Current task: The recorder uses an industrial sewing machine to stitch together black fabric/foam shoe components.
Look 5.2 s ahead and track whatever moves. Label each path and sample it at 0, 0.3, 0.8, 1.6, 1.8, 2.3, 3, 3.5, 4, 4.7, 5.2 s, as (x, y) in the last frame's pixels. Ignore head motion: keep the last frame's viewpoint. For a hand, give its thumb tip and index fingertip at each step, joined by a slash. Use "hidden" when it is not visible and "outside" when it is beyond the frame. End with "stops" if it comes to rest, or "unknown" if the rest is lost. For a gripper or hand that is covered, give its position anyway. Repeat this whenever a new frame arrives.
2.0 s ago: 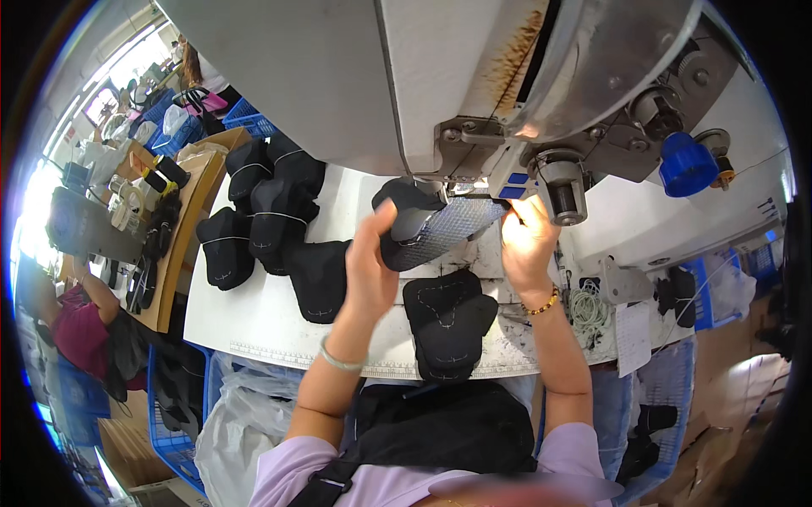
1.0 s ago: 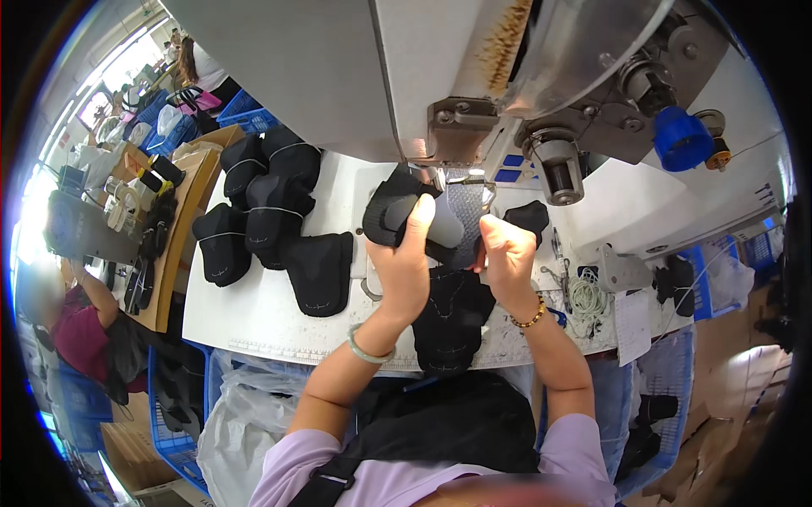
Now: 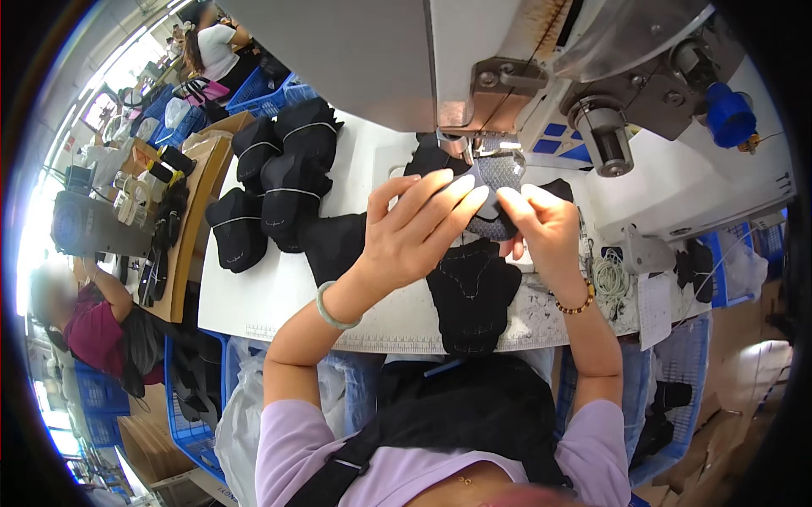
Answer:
black mesh shoe piece with overlay patch: (480, 188) (478, 193) (476, 195) (461, 181) (460, 177) (468, 180) (473, 178) (435, 188) (466, 207) (471, 199) (469, 189)
left hand: (456, 214)/(475, 192) (454, 219)/(476, 200) (445, 207)/(469, 184) (430, 173)/(445, 161) (430, 173)/(444, 161) (435, 180)/(451, 170) (438, 191)/(450, 180) (429, 193)/(444, 159) (430, 223)/(462, 189) (436, 219)/(464, 181) (441, 190)/(464, 170)
right hand: (502, 199)/(502, 212) (516, 215)/(509, 203) (505, 213)/(499, 202) (481, 206)/(478, 183) (480, 204)/(477, 182) (483, 203)/(480, 182) (489, 200)/(487, 183) (495, 190)/(493, 170) (478, 233)/(477, 220) (495, 234)/(494, 217) (493, 219)/(487, 202)

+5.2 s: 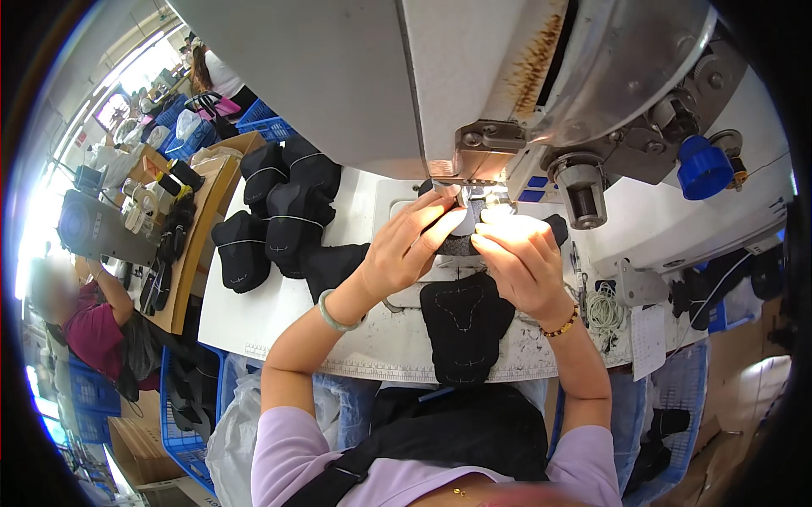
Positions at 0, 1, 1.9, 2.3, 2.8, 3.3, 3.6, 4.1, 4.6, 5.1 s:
black mesh shoe piece with overlay patch: (463, 226) (442, 207) (433, 228) (435, 236) (446, 236) (466, 240) (467, 238) (456, 233) (426, 235) (426, 221)
left hand: (437, 226)/(459, 208) (422, 175)/(433, 163) (433, 203)/(441, 201) (437, 208)/(449, 191) (440, 218)/(448, 208) (468, 236)/(473, 228) (470, 225)/(468, 210) (444, 209)/(447, 194) (410, 190)/(410, 178) (394, 176)/(402, 174)
right hand: (485, 255)/(479, 239) (477, 229)/(481, 211) (477, 237)/(474, 216) (469, 260)/(455, 239) (487, 255)/(471, 233) (505, 251)/(502, 235) (504, 249)/(500, 231) (508, 261)/(483, 234) (475, 246)/(461, 228) (457, 249)/(452, 223)

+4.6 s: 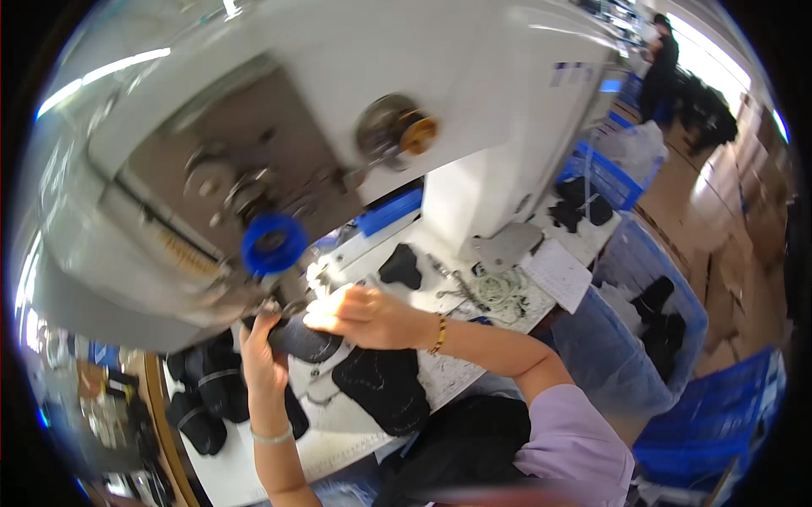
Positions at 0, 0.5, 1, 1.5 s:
black mesh shoe piece with overlay patch: (299, 337) (292, 327) (220, 362) (274, 396)
left hand: (269, 310)/(265, 300) (253, 306)/(257, 300) (216, 375)/(208, 360) (249, 391)/(233, 389)
right hand: (337, 324)/(311, 321) (327, 334)/(303, 321) (351, 329)/(329, 328) (409, 293)/(395, 292)

